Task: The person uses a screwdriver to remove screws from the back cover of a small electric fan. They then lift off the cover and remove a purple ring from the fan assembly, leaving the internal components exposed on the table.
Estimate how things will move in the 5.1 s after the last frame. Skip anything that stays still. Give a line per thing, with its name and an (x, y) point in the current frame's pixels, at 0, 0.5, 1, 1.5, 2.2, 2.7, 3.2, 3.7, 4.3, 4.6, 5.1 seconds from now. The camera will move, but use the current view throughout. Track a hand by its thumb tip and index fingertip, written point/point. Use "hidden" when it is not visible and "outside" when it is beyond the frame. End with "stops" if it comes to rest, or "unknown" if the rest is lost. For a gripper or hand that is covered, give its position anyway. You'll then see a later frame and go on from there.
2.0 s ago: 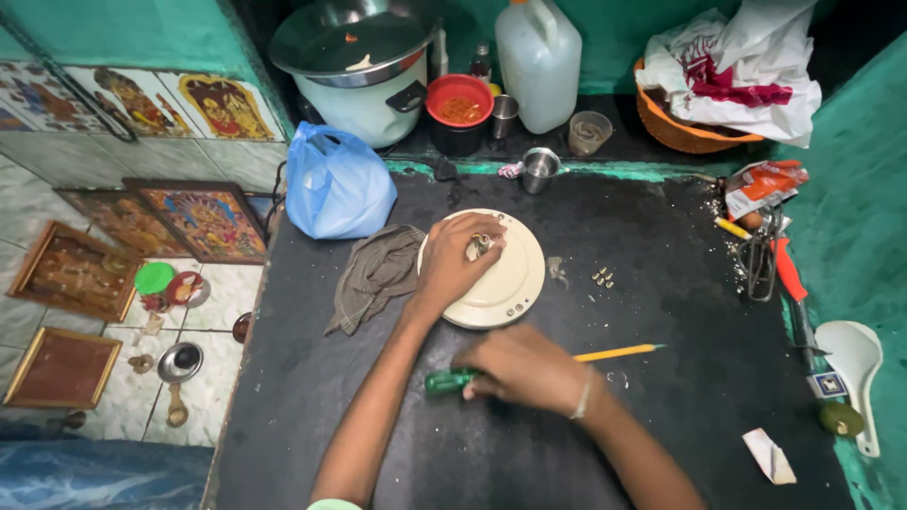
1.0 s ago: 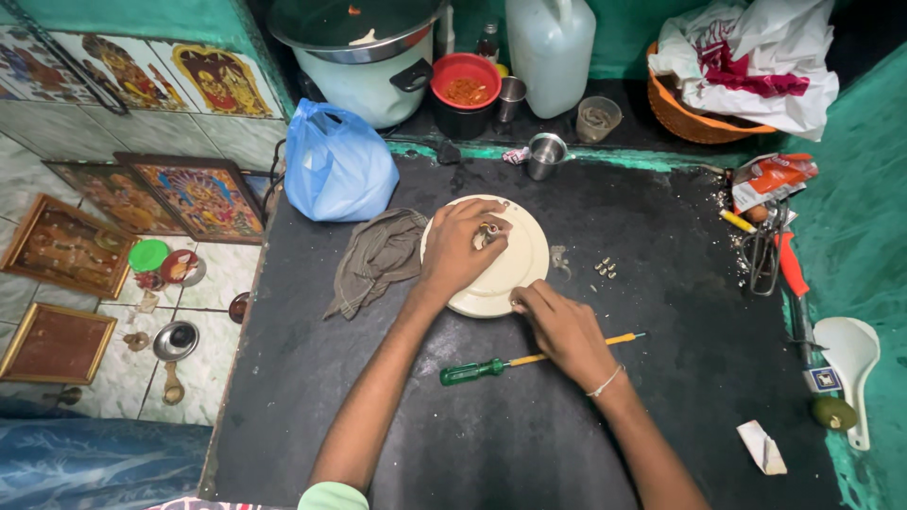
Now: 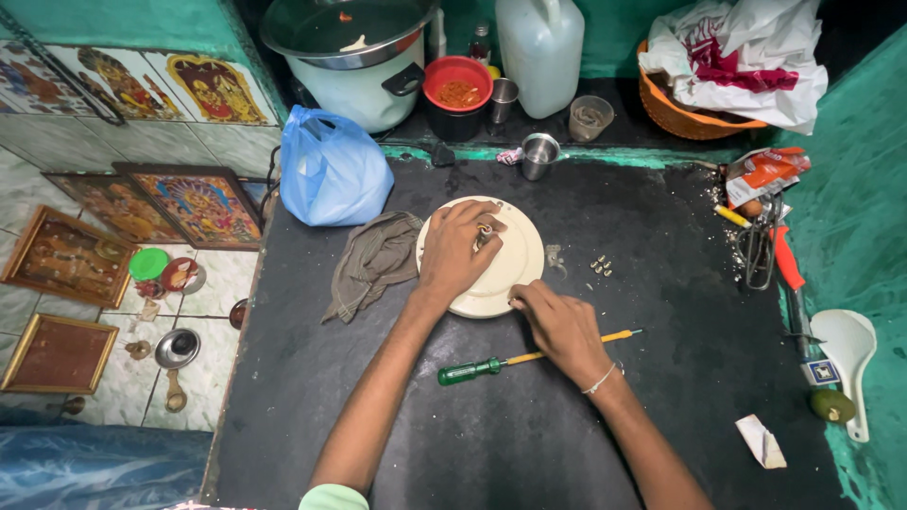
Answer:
green-handled screwdriver with yellow shaft: (533, 356) (533, 356) (533, 356) (533, 356) (533, 356) (533, 356) (533, 356) (536, 351) (693, 277) (631, 251) (585, 249)
small metal screw: (512, 299) (606, 259) (616, 265) (618, 267) hidden hidden hidden hidden hidden hidden hidden
left hand: (497, 243)/(500, 231) (495, 242)/(499, 232) (495, 243)/(498, 235) (495, 244)/(498, 234) (498, 240)/(502, 222) (500, 242)/(503, 216) (411, 182)/(436, 181) (438, 216)/(442, 204) (439, 219)/(450, 208) stops
right hand: (517, 303)/(519, 294) (617, 260)/(618, 250) (622, 266)/(628, 262) (629, 266)/(626, 258) (513, 322)/(534, 251) (501, 323)/(507, 298) (488, 339)/(509, 329) (481, 376)/(478, 355) (831, 294)/(744, 233) (726, 238)/(651, 216) (672, 222)/(590, 236)

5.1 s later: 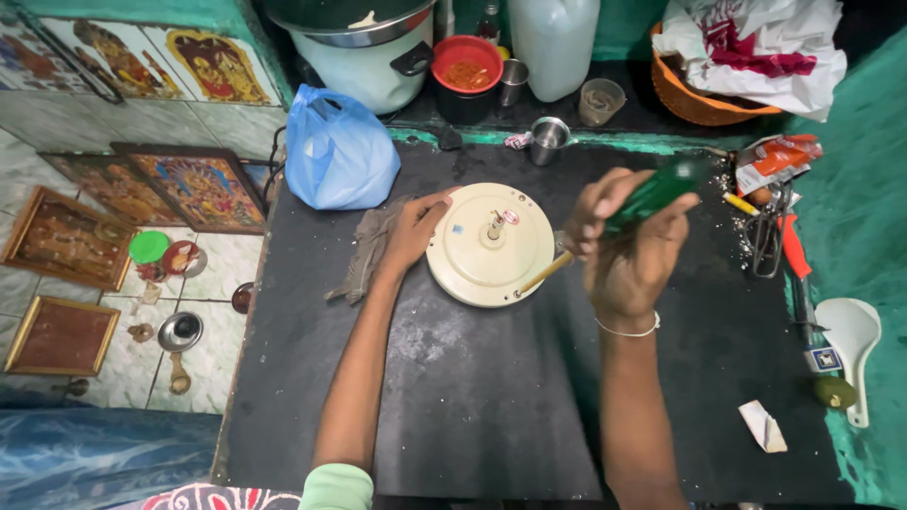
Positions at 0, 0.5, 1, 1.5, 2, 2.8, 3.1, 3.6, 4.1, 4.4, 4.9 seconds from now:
green-handled screwdriver with yellow shaft: (602, 234) (612, 227) (600, 240) (563, 238) (574, 241) (572, 236) (586, 229) (590, 228) (585, 221) stops
right hand: (697, 206)/(608, 220) (695, 188)/(626, 219) (676, 200)/(623, 242) (606, 203)/(570, 192) (630, 200)/(571, 230) (619, 216)/(570, 229) (651, 204)/(584, 197) (646, 183)/(584, 208) (632, 211)/(581, 195) (648, 194)/(576, 169) (639, 176)/(569, 194)

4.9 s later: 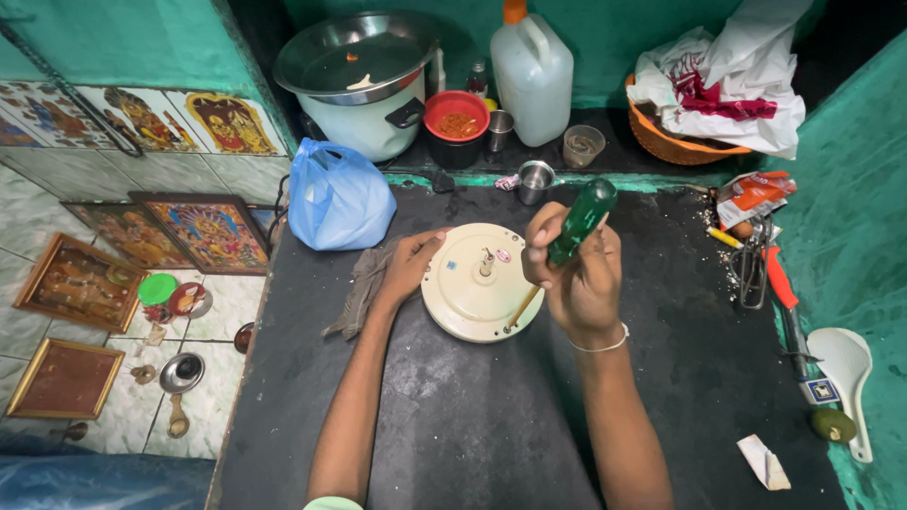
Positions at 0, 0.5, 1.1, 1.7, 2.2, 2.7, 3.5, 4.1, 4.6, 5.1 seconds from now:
right hand: (603, 218)/(543, 235) (607, 219)/(557, 220) (611, 216)/(552, 232) (598, 222)/(553, 218) (580, 242)/(553, 224) (586, 255)/(559, 224) (592, 266)/(573, 228) (582, 239)/(539, 229) (568, 240)/(542, 227) (573, 232)/(555, 197)

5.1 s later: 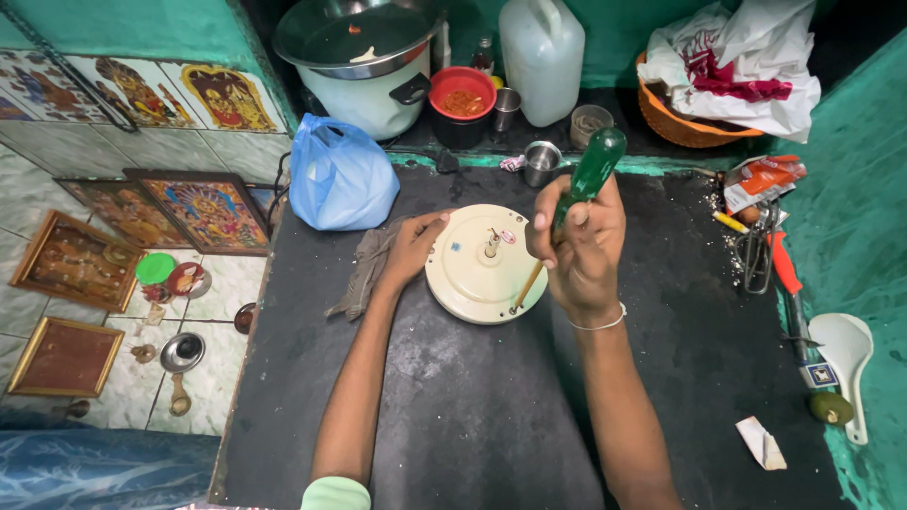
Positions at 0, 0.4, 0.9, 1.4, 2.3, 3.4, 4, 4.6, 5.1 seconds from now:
green-handled screwdriver with yellow shaft: (561, 227) (564, 232) (618, 225) (669, 252) (580, 305) (577, 321) (595, 318) (589, 317) (583, 318)
round cream fan motor housing: (486, 264) (485, 264) (485, 262) (487, 263) (491, 258) (504, 258) stops
left hand: (445, 219)/(456, 214) (445, 219)/(457, 215) (443, 218)/(455, 214) (443, 216)/(454, 211) (478, 322)/(430, 215) (488, 316)/(432, 218) (479, 312)/(433, 213) (485, 322)/(437, 222) (486, 320)/(442, 220)
right hand: (585, 210)/(566, 174) (608, 205)/(556, 212) (669, 204)/(619, 197) (694, 205)/(668, 208) (544, 261)/(549, 265) (546, 260)/(541, 268) (577, 251)/(572, 253) (587, 252)/(574, 251) (573, 255)/(563, 254)

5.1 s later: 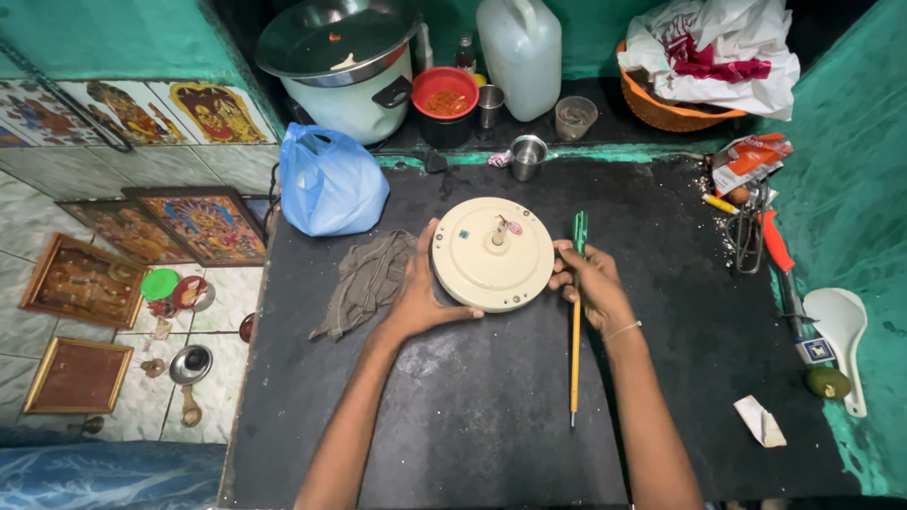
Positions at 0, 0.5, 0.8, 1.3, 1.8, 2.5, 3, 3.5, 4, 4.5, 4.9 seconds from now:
green-handled screwdriver with yellow shaft: (577, 309) (580, 303) (579, 301) (572, 303) (575, 303) (579, 313) (598, 303) (619, 298) stops
left hand: (480, 317)/(429, 221) (482, 317)/(427, 218) (479, 316)/(426, 220) (481, 322)/(427, 223) (480, 318)/(422, 226) (483, 321)/(428, 226) (482, 319)/(420, 222) (447, 280)/(415, 218) (435, 258)/(427, 233) (417, 267)/(419, 238) (424, 270)/(435, 242)
right hand: (563, 248)/(553, 247) (541, 252)/(545, 252) (542, 253)/(543, 251) (536, 256)/(537, 256) (541, 255)/(539, 253) (544, 256)/(543, 255) (582, 240)/(585, 232) (560, 243)/(568, 232) (536, 256)/(538, 231) (537, 270)/(534, 242) (541, 269)/(535, 254)

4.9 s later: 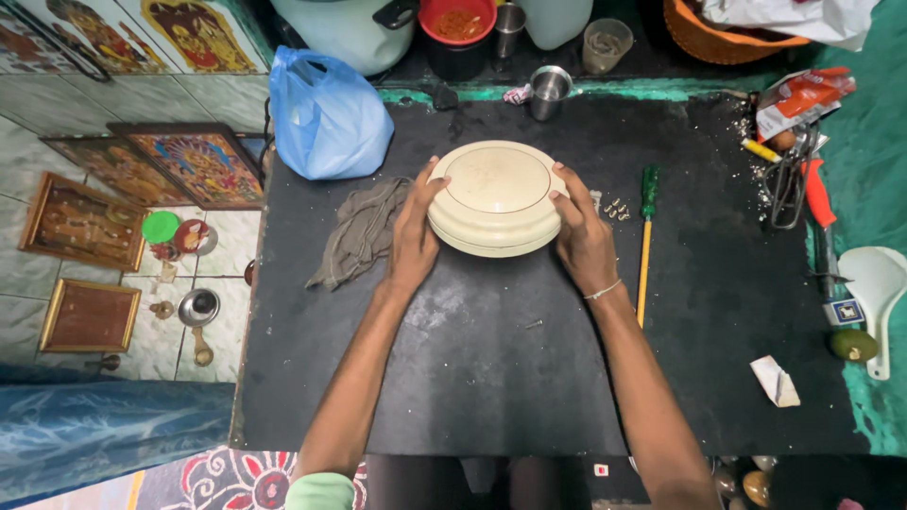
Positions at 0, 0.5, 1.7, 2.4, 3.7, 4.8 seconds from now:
round cream fan motor housing: (496, 198) (495, 196) (508, 194) (522, 197) (515, 199) (513, 199)
left hand: (432, 212)/(445, 181) (455, 214)/(455, 176) (502, 269)/(442, 155) (514, 274)/(452, 161) (506, 275)/(454, 167) (508, 271)/(438, 170)
right hand: (560, 214)/(557, 196) (548, 213)/(550, 194) (561, 200)/(575, 154) (564, 201)/(581, 159) (562, 205)/(570, 165) (564, 204)/(564, 166)

